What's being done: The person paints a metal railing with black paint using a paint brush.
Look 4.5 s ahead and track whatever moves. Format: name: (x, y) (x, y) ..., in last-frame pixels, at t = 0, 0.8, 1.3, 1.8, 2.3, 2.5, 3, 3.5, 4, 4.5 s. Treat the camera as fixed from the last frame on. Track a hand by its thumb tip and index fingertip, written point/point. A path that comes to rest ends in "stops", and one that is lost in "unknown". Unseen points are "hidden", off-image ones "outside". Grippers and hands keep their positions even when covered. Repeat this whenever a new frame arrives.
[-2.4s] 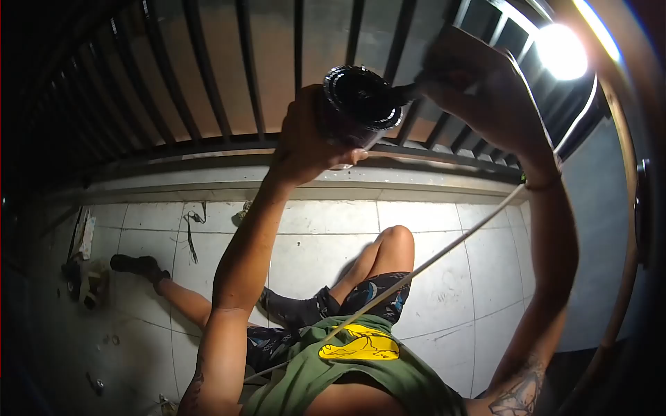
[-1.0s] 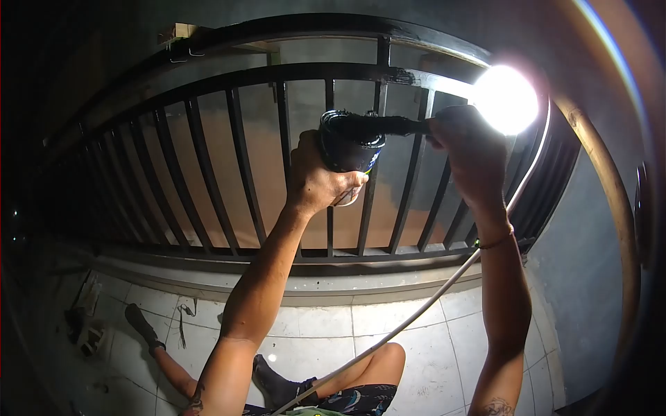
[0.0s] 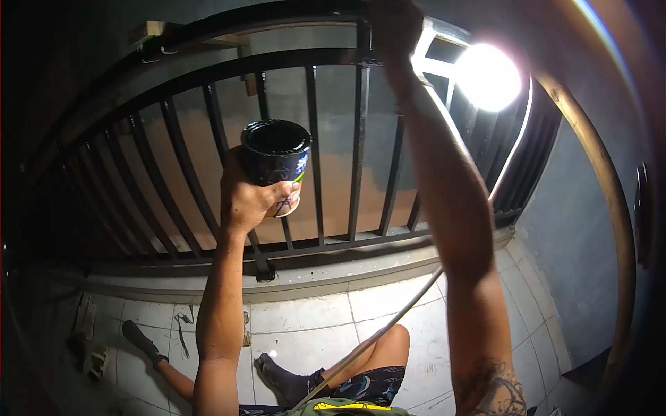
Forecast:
open can of black paint: (277, 161) (274, 169) (253, 177) (252, 180) (232, 185) (244, 184) (260, 187) (256, 189) (272, 196) (278, 196)
paint brush with orange-tipped handle: hidden (401, 58) hidden hidden hidden hidden (466, 236) (369, 104) (384, 80) (382, 137)
left hand: (301, 182)/(267, 152) (293, 190)/(257, 159) (274, 201)/(234, 166) (273, 204)/(234, 169) (253, 210)/(218, 177) (263, 207)/(230, 176) (278, 212)/(247, 180) (274, 215)/(240, 176) (288, 226)/(253, 186) (295, 224)/(260, 183)
right hand: (380, 7)/(380, 2) (409, 23)/(411, 19) (334, 13)/(341, 10) (427, 33)/(430, 28) outside (444, 28)/(442, 9) (478, 254)/(480, 249) (376, 128)/(376, 120) (396, 92)/(395, 85) (391, 122)/(397, 127)

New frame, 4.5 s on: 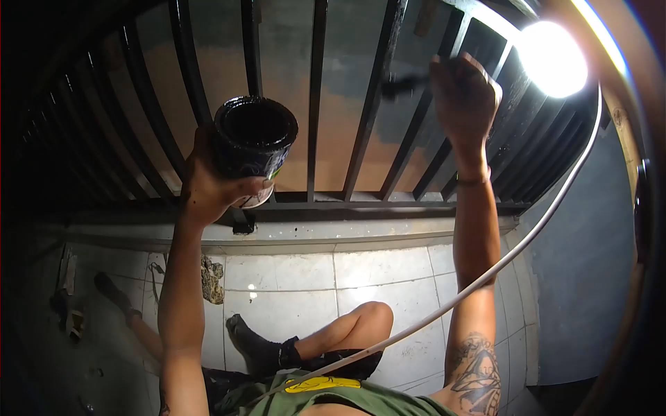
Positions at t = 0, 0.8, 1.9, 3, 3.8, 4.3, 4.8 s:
open can of black paint: (255, 142) (264, 144) (277, 146) (277, 157) (279, 162) (274, 167) (281, 175)
paint brush with orange-tipped handle: (416, 82) (460, 18) (394, 113) (412, 113) (372, 160) (357, 202) (352, 204)
left hand: (273, 185)/(232, 123) (282, 188)/(244, 124) (290, 187)/(255, 126) (290, 194)/(258, 138) (292, 198)/(261, 143) (286, 202)/(265, 155) (293, 211)/(266, 160)
right hand: (433, 67)/(440, 75) (479, 21)/(471, 17) (399, 120)/(405, 123) (418, 122)/(423, 122) (374, 174)/(377, 170) (362, 201)/(368, 203) (354, 210)/(358, 208)

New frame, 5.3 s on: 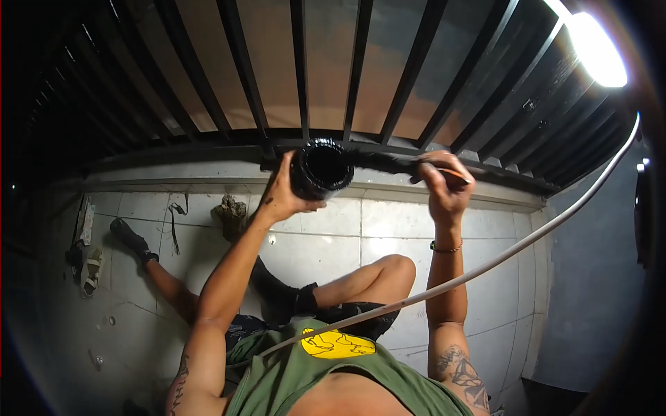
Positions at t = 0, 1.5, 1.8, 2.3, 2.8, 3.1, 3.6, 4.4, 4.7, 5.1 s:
open can of black paint: (322, 171) (351, 144) (352, 137) (320, 131) (294, 137) (296, 140) (290, 140) (259, 154) (232, 160) (236, 157)
paint brush with orange-tipped handle: (406, 166) (428, 130) (411, 135) (458, 29) (421, 2) outside outside outside outside outside
left hand: (325, 206)/(301, 148) (350, 181)/(333, 119) (352, 176)/(332, 114) (331, 167)/(302, 114) (308, 171)/(276, 121) (310, 175)/(281, 124) (306, 179)/(277, 126) (276, 190)/(238, 139) (244, 189)/(212, 143) (253, 186)/(218, 143)
right hand: (424, 166)/(421, 162) (435, 126)/(434, 121) (422, 132)/(424, 126) (486, 41)/(477, 39) (445, 8)/(438, 10) outside outside (444, 9)/outside (438, 3)/outside outside

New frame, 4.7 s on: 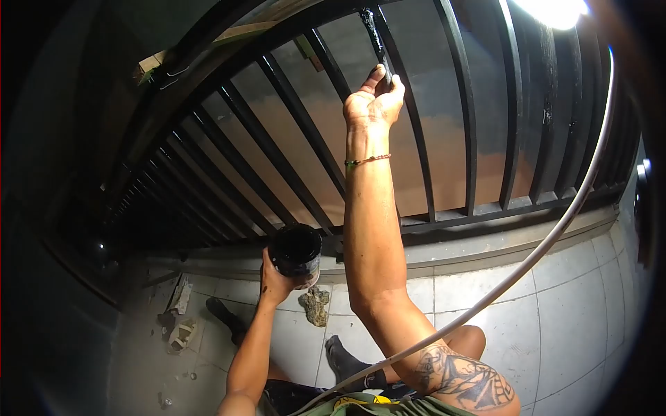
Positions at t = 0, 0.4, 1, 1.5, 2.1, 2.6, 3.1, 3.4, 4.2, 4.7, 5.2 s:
paint brush with orange-tipped handle: (380, 50) (352, 58) (356, 50) (362, 46) (319, 27) (282, 47) outside (359, 12) (453, 56) (431, 44) (457, 46)
left hand: (308, 276)/(280, 242) (314, 273)/(284, 241) (311, 274)/(280, 242) (313, 274)/(282, 243) (311, 275)/(280, 245) (300, 279)/(269, 249) (303, 279)/(273, 254) (303, 279)/(274, 251) (312, 278)/(284, 248) stops
right hand: (400, 76)/(388, 73) (379, 65)/(373, 71) (384, 52)/(380, 61) (389, 51)/(382, 60) (325, 26)/(332, 23) (274, 80)/(276, 76) (465, 10)/(461, 5) (356, 35)/(354, 27) (485, 68)/(475, 63) (461, 52)/(456, 49) (474, 59)/(478, 52)

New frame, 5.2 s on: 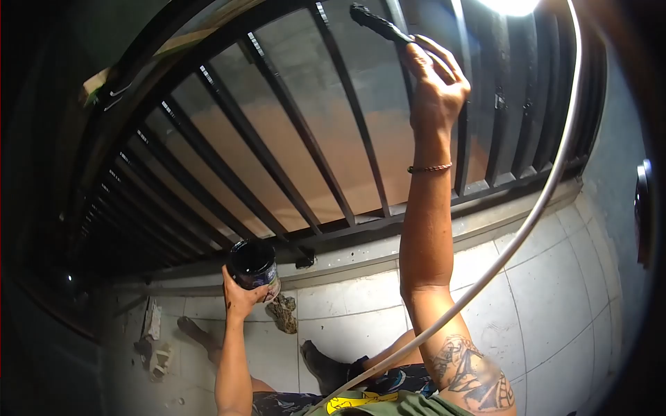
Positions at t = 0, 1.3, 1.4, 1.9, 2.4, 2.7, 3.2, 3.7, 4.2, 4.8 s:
open can of black paint: (254, 268) (258, 269) (255, 269) (253, 272) (236, 282) (228, 284) (222, 283) (223, 281) (224, 282) (219, 290)
paint brush with orange-tipped handle: (398, 35) (276, 33) (281, 40) (270, 44) (311, 47) (287, 62) (311, 53) (304, 51) (315, 46) (269, 99)
left hand: (269, 285)/(238, 260) (273, 292)/(247, 263) (271, 294)/(245, 264) (268, 294)/(244, 266) (250, 299)/(222, 278) (245, 299)/(212, 279) (241, 299)/(204, 278) (240, 298)/(204, 275) (243, 299)/(206, 276) (238, 305)/(202, 284)
right hand: (417, 47)/(421, 40) (282, 79)/(276, 73) (295, 84)/(284, 79) (284, 66)/(270, 67) (319, 58)/(327, 49) (292, 74)/(300, 60) (306, 68)/(320, 56) (305, 55)/(307, 47) (315, 53)/(318, 42) (270, 117)/(278, 105)

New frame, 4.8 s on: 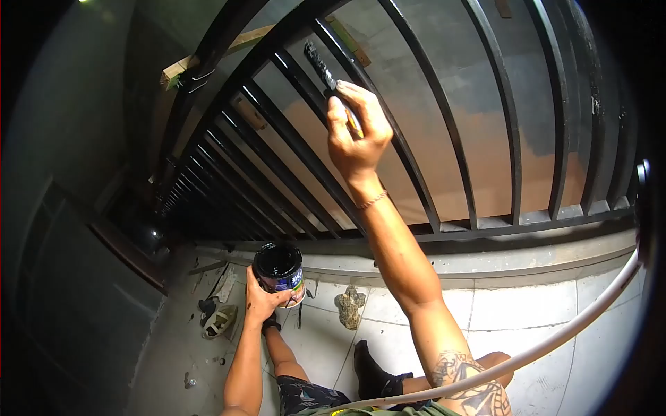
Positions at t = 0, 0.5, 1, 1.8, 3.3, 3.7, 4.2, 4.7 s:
open can of black paint: (279, 272) (296, 255) (301, 258) (281, 232) (251, 210) (264, 209) (284, 190) (272, 183)
paint brush with orange-tipped handle: (330, 83) (310, 213) (300, 254) (302, 204) (280, 194) (294, 192) (321, 173) (329, 91)
left hand: (293, 291)/(264, 263) (314, 279)/(278, 248) (322, 281)/(283, 243) (304, 255)/(263, 231) (272, 222)/(238, 207) (284, 227)/(248, 207) (306, 213)/(267, 184) (296, 205)/(255, 179)
right hand: (333, 102)/(341, 89) (313, 214)/(313, 202) (304, 264)/(300, 257) (308, 193)/(312, 190) (275, 198)/(286, 190) (294, 195)/(305, 189) (327, 177)/(337, 171) (344, 99)/(348, 102)

